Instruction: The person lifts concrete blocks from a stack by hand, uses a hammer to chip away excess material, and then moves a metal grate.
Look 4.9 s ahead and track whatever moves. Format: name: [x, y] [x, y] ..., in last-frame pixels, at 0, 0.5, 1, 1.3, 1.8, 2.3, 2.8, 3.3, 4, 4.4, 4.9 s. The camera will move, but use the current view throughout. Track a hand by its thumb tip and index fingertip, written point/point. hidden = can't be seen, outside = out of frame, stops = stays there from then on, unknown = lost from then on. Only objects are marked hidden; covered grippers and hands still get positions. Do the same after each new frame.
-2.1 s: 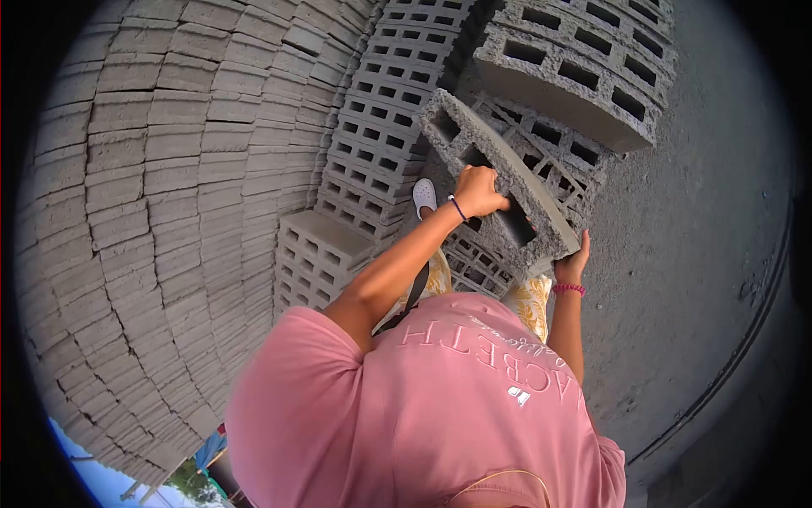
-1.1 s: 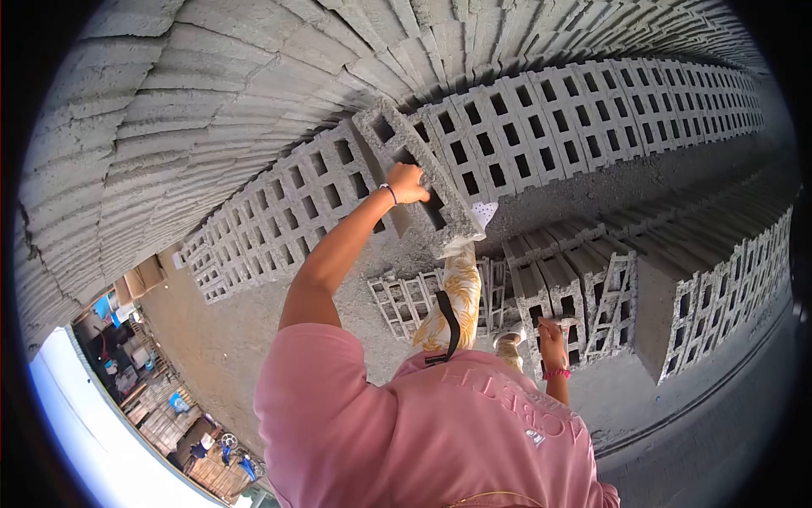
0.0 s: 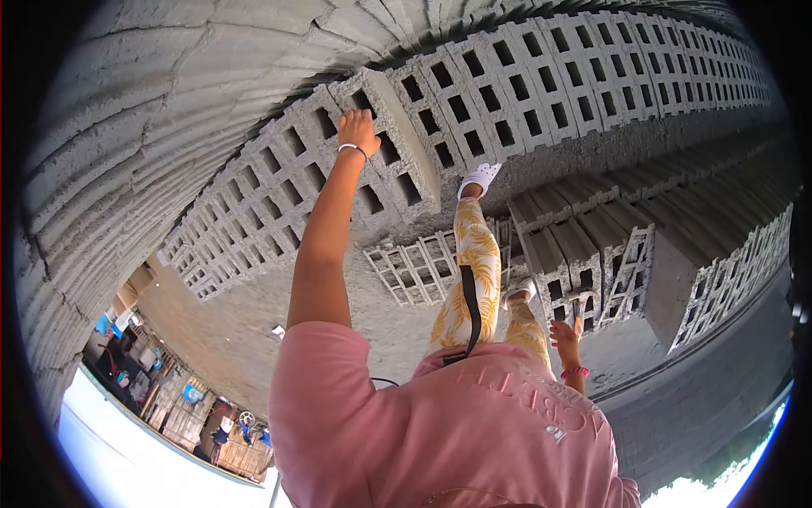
gray hollow concrete block: [391, 142] [392, 148] [389, 146] [388, 146] [386, 142] [374, 132] stops
gray hollow concrete block: [552, 279] [552, 279] [552, 279] [552, 279] [552, 279] [552, 279] [552, 279] [540, 292] [544, 290] [547, 320] [530, 315]
orange-handled claw hammer: [577, 312] [577, 312] [577, 312] [577, 312] [577, 312] [577, 312] [579, 312] [611, 319] stops
left hand: [375, 134]/[367, 114] [376, 135]/[371, 123] [378, 135]/[372, 125] [375, 133]/[368, 124] [374, 130]/[363, 102] [540, 211]/[532, 195] [570, 321]/[564, 312] [561, 333]/[557, 313] [555, 324]/[550, 318] [563, 351]/[566, 345] [530, 331]/[521, 319]
right hand: [556, 328]/[552, 324] [535, 293]/[531, 288] [414, 200]/[434, 193] [416, 199]/[434, 190] [432, 187]/[453, 173] [563, 339]/[557, 339] [580, 338]/[586, 335] [609, 346]/[616, 343] [560, 371]/[563, 368] [560, 351]/[549, 343] [565, 356]/[559, 346]

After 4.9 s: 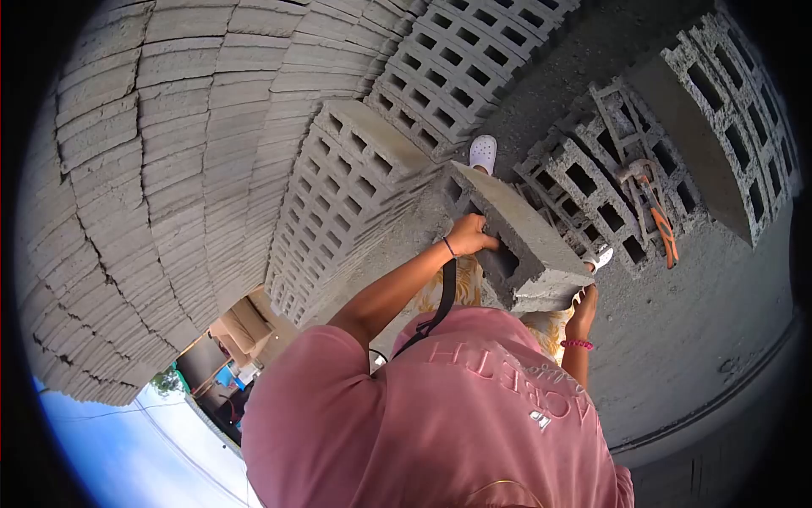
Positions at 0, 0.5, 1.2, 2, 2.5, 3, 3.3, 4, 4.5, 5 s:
gray hollow concrete block: [518, 239] [387, 122] [380, 119] [382, 122] [381, 125] [378, 120] stops
orange-handled claw hammer: [657, 213] [657, 213] [657, 213] [657, 213] [657, 213] [657, 213] [657, 213] [658, 215] [663, 244] [644, 338]
left hand: [496, 244]/[486, 235] [371, 137]/[359, 136] [385, 131]/[377, 129] [391, 135]/[381, 130] [387, 139]/[378, 122] [384, 147]/[370, 127] [446, 118]/[429, 92] [593, 202]/[595, 185] [634, 182]/[635, 170] [632, 142]/[624, 126]
right hand: [593, 288]/[589, 281] [404, 132]/[423, 148] [417, 135]/[428, 149] [511, 219]/[519, 221] [497, 251]/[503, 246] [504, 267]/[505, 263] [577, 276]/[579, 269] [662, 260]/[675, 249] [673, 289]/[682, 289] [630, 348]/[624, 351]

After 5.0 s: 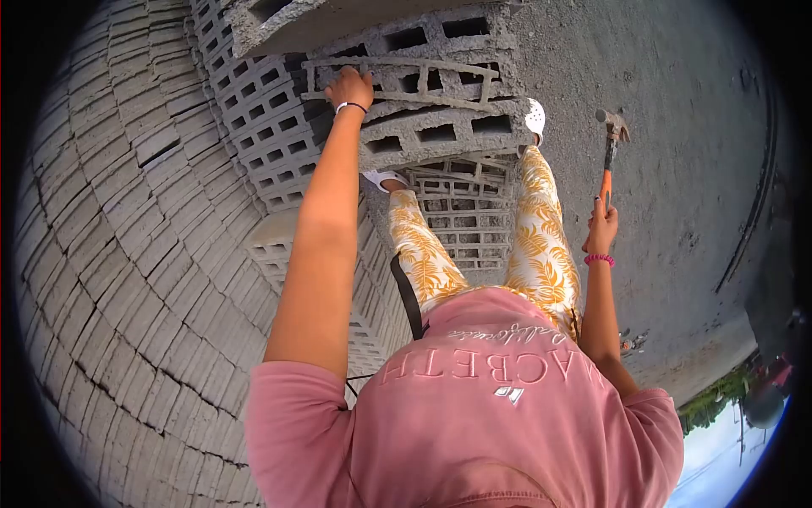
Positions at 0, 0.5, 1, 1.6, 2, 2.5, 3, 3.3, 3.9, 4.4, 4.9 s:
gray hollow concrete block: [438, 133] [438, 133] [438, 133] [438, 133] [438, 133] [429, 133] [436, 134] [431, 142] [393, 217] [272, 237] [258, 226]
orange-handled claw hammer: [608, 171] [583, 187] [582, 184] [571, 187] [595, 141] outside outside stops
ladder-shaped metal grate: [400, 81] [377, 135] [419, 216] [462, 182] stops
left hand: [369, 75]/[351, 74] [345, 145]/[333, 146] [402, 219]/[392, 215] [431, 208]/[429, 201] [457, 148]/[443, 131] [479, 127]/[454, 134] [476, 133]/[460, 142] [454, 156]/[438, 160] [388, 244]/[375, 241] [272, 255]/[268, 257] [273, 229]/[270, 231]
right hand: [598, 199]/[599, 206] [578, 210]/[579, 221] [576, 208]/[579, 216] [567, 210]/[571, 219] [583, 171]/[585, 173] outside [621, 75]/[621, 65] [559, 154]/[556, 154] [513, 199]/[507, 193] [331, 200]/[347, 194] [286, 207]/[307, 204]

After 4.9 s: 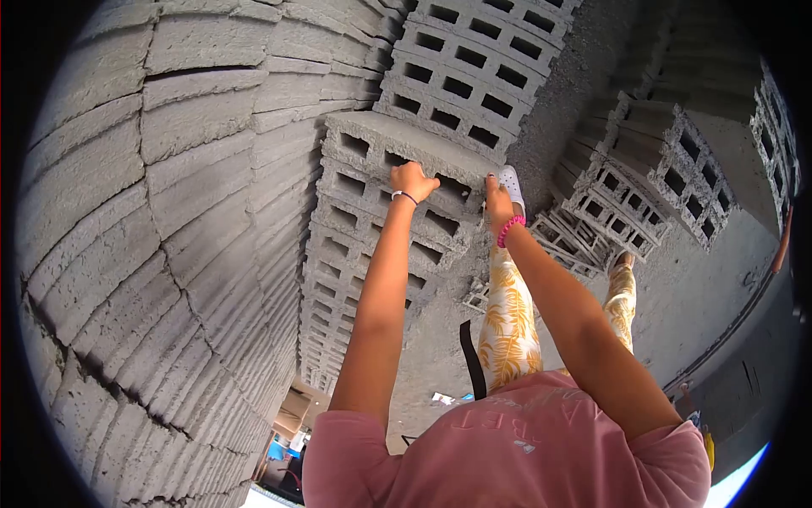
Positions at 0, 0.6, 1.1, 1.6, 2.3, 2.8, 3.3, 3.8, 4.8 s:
gray hollow concrete block: [409, 156] [416, 160] [423, 168] stops
left hand: [438, 180]/[420, 177] [444, 188]/[425, 175] [539, 230]/[528, 219] [648, 279]/[642, 273] [655, 264]/[645, 268] [645, 269]/[638, 265] [638, 265]/[623, 273] [619, 251]/[609, 268] [698, 233]/[687, 217]
right hand: [491, 172]/[498, 185] [548, 244]/[553, 234] [639, 274]/[635, 266] [686, 316]/[686, 314] [676, 319]/[676, 314] [702, 292]/[700, 284] [677, 305]/[674, 299] [678, 298]/[676, 290] [727, 257]/[723, 250]

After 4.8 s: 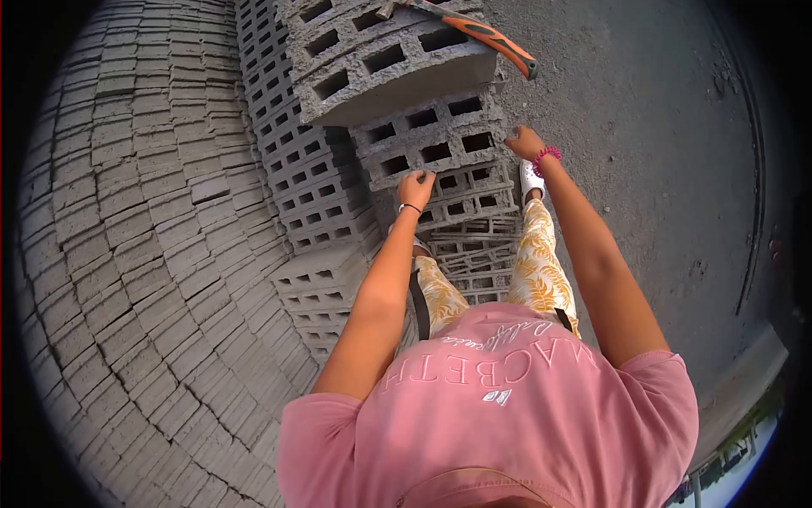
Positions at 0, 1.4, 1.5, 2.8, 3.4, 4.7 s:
orange-handled claw hammer: [463, 25] [463, 25] [460, 27] [445, 142] [482, 161] [518, 142]
left hand: [431, 174]/[421, 173] [473, 145]/[451, 157] [472, 143]/[452, 156] [472, 149]/[458, 157] [469, 145]/[460, 148] [466, 147]/[454, 152]
right hand: [504, 140]/[510, 134] [564, 63]/[555, 65] [537, 58]/[537, 63] [505, 193]/[502, 170] [510, 214]/[506, 198] [518, 172]/[525, 171]

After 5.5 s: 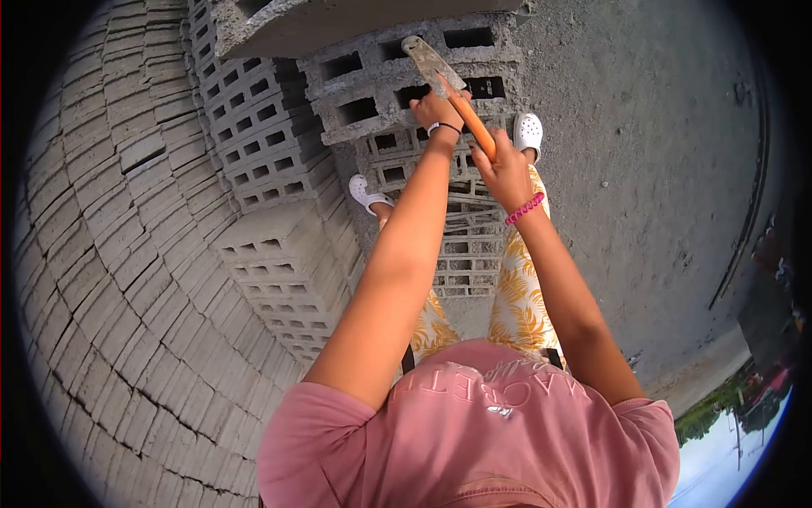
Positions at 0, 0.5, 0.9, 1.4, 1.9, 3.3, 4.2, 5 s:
gray hollow concrete block: [412, 102] [408, 100] [408, 99] [407, 97] [414, 144] [477, 121] [468, 111] [458, 117]
orange-handled claw hammer: [459, 104] [439, 93] [415, 74] [396, 71] [382, 67] [550, 181] [606, 168] [597, 189]
left hand: [467, 100]/[444, 93] [465, 97]/[449, 109] [463, 98]/[447, 102] [457, 94]/[450, 99] [471, 155]/[457, 159] [427, 139]/[426, 128] [414, 129]/[411, 120] [407, 135]/[404, 126]
right hand: [477, 148]/[490, 138] [470, 127]/[487, 119] [454, 107]/[468, 96] [402, 106]/[415, 89] [379, 93]/[388, 80] [567, 180]/[561, 166] [605, 166]/[606, 160] [600, 185]/[599, 173]

